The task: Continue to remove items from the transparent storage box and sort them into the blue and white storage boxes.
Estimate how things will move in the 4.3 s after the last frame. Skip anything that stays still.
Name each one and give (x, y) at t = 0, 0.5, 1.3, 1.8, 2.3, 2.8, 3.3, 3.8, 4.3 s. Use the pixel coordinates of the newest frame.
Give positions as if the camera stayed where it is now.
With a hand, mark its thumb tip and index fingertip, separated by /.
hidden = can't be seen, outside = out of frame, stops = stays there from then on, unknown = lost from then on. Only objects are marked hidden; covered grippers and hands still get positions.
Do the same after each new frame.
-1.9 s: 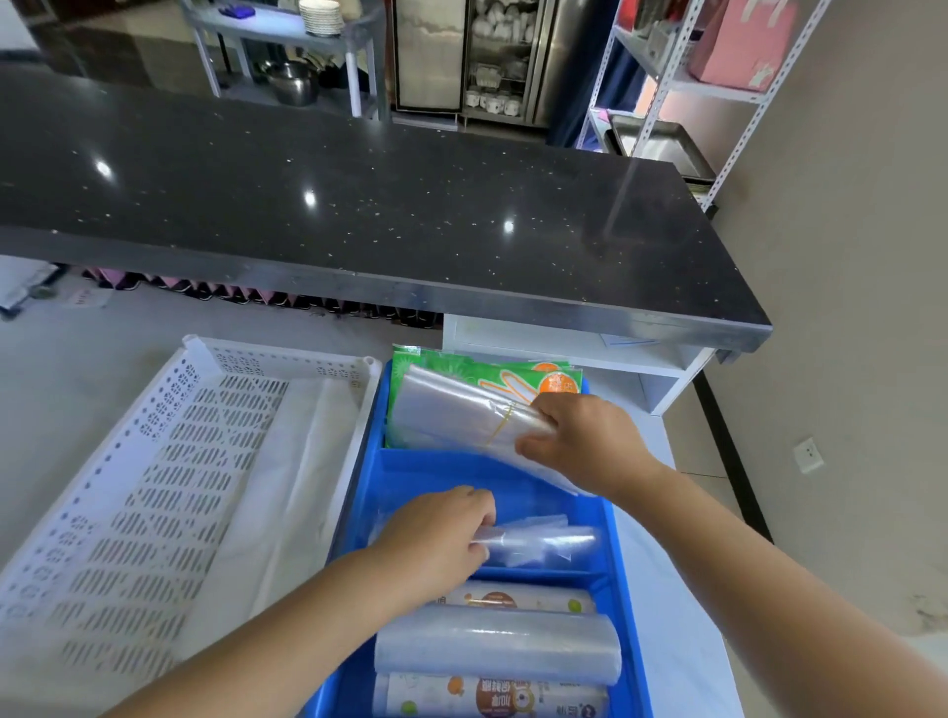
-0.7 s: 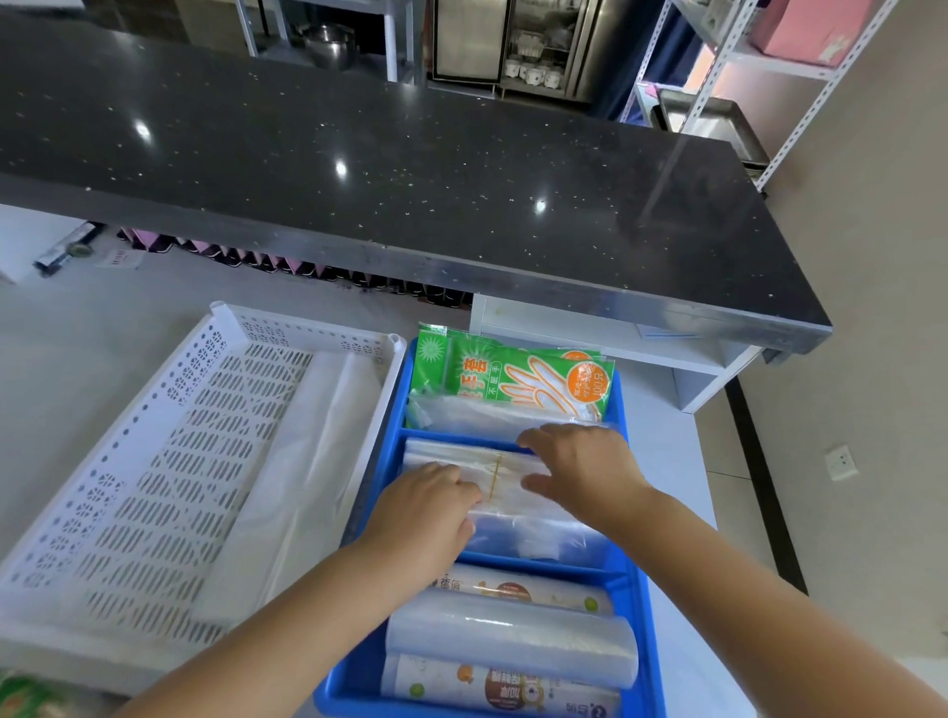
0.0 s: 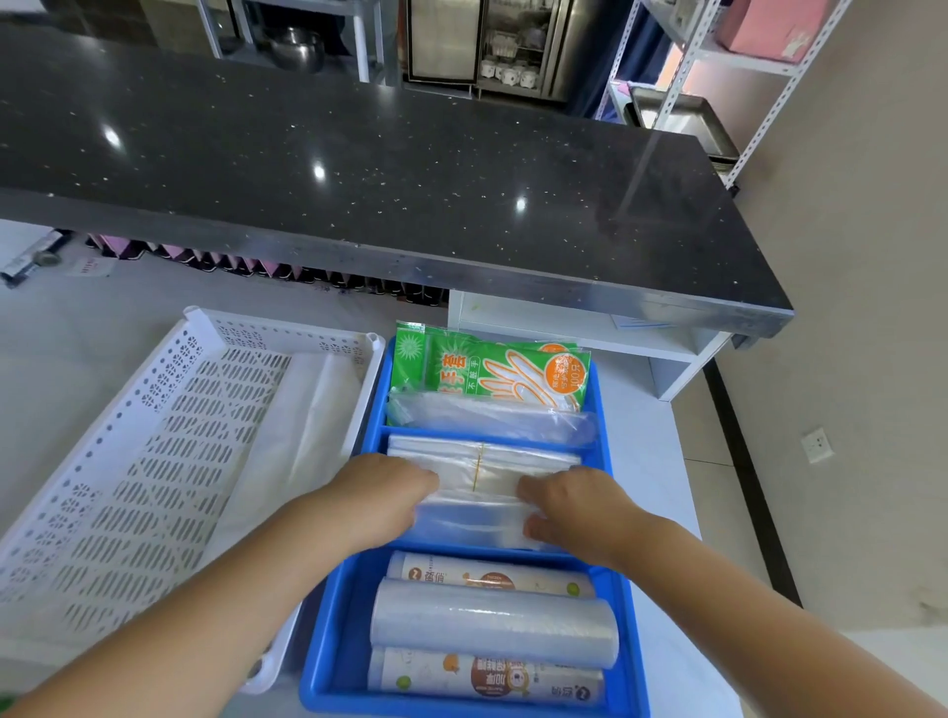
clear plastic bag bundle with rubber band: (480, 469) (477, 464) (501, 447) stops
left hand: (406, 502)/(408, 500) (382, 531)/(399, 508) (90, 621)/(101, 596) outside outside outside outside outside outside
right hand: (526, 517)/(527, 495) (516, 502)/(522, 481) (235, 544)/(239, 532) outside outside outside outside outside outside

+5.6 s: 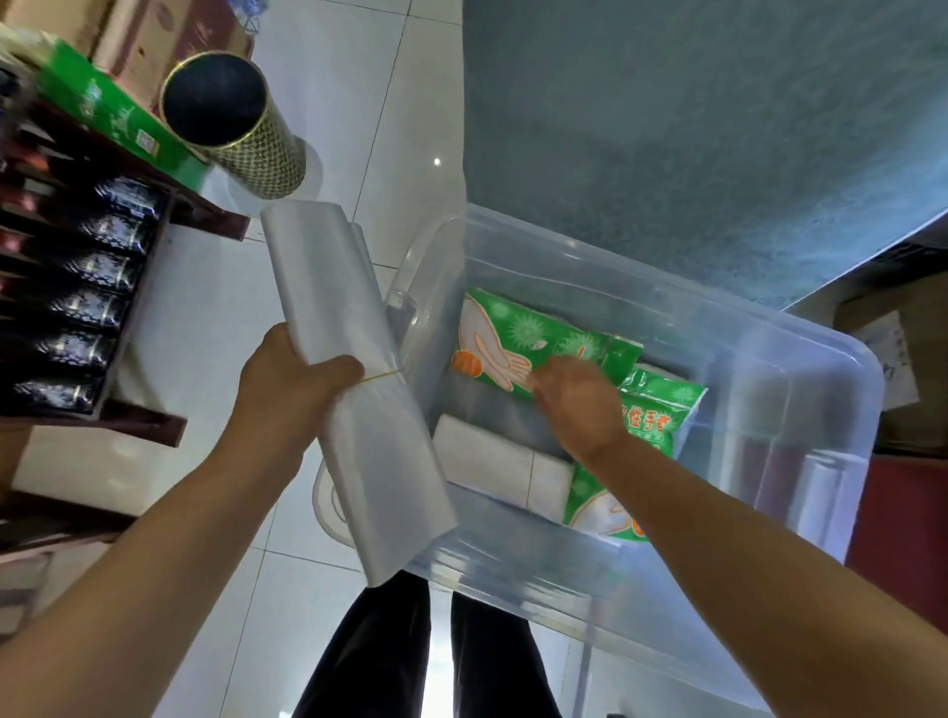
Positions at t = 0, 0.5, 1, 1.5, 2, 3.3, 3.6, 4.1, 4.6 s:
wide white plastic bag bundle: (360, 385) (369, 389) (388, 382) outside hidden hidden hidden hidden hidden
narrow white plastic bag bundle: (507, 469) (502, 479) (618, 400) hidden hidden hidden hidden hidden hidden
green disposable glove packet: (542, 352) (537, 390) stops
left hand: (357, 364)/(333, 333) (362, 368)/(339, 335) (375, 355)/(346, 289) unknown
right hand: (546, 394)/(541, 390) (524, 476)/(518, 440) (613, 402)/(660, 424) unknown

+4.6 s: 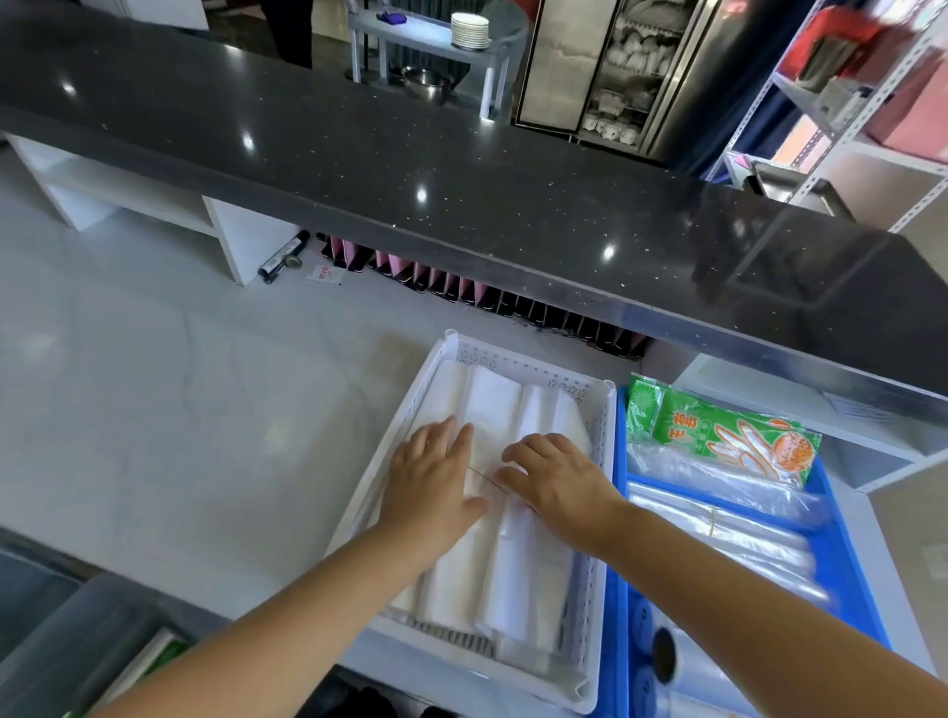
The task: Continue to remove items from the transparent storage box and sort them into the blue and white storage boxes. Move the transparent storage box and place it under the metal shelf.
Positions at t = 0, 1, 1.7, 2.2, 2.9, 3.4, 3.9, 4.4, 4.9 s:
transparent storage box: (111, 651) (111, 651) (111, 651) (111, 651) outside outside outside hidden hidden
left hand: (482, 491)/(465, 425) (485, 587)/(485, 520) outside outside outside outside outside outside outside
right hand: (533, 500)/(506, 481) (514, 500)/(494, 461) outside outside outside outside unknown

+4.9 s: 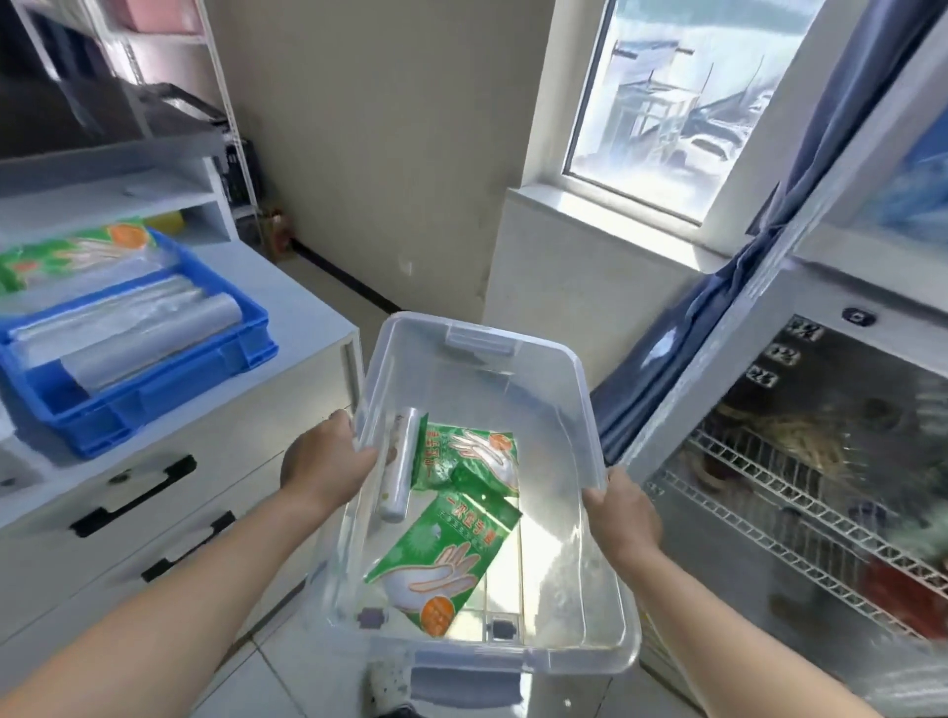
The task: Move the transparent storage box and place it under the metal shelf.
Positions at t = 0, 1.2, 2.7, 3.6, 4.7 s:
transparent storage box: (477, 500) (430, 265) (237, 172) (79, 159) outside
left hand: (359, 446)/(349, 441) (371, 217)/(364, 217) (187, 139)/(179, 141) (1, 114)/outside outside
right hand: (592, 490)/(602, 495) (482, 209)/(486, 209) (247, 111)/(248, 109) (86, 97)/(90, 97) outside

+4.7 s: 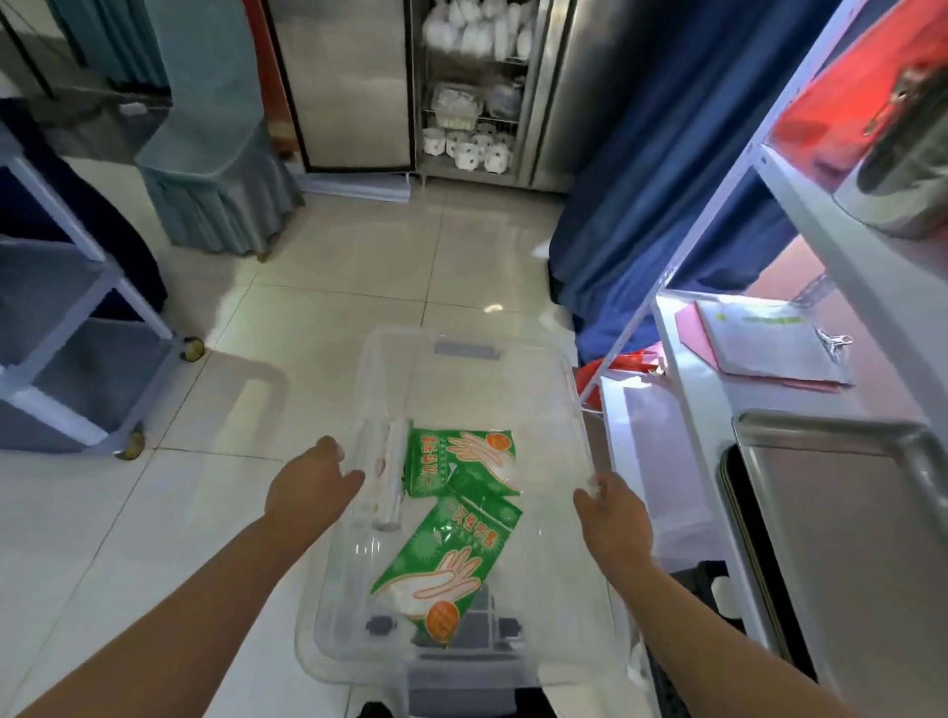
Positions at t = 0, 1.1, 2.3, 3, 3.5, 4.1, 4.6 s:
transparent storage box: (467, 518) (527, 349) (615, 407) (625, 397) (625, 391) (619, 383) (614, 380)
transparent box lid: (652, 466) (652, 466) (652, 466) (680, 478) (659, 435) (636, 395) (626, 376)
left hand: (354, 469)/(335, 455) (508, 289)/(503, 283) (581, 354)/(578, 355) (585, 349)/(589, 352) (581, 347)/(594, 349) (576, 347)/(591, 350) (575, 342)/(582, 346)
right hand: (577, 489)/(587, 482) (585, 393)/(591, 401) (667, 460)/(670, 469) (684, 497)/(678, 509) (657, 443)/(651, 446) (595, 369)/(604, 382) (575, 342)/(586, 349)

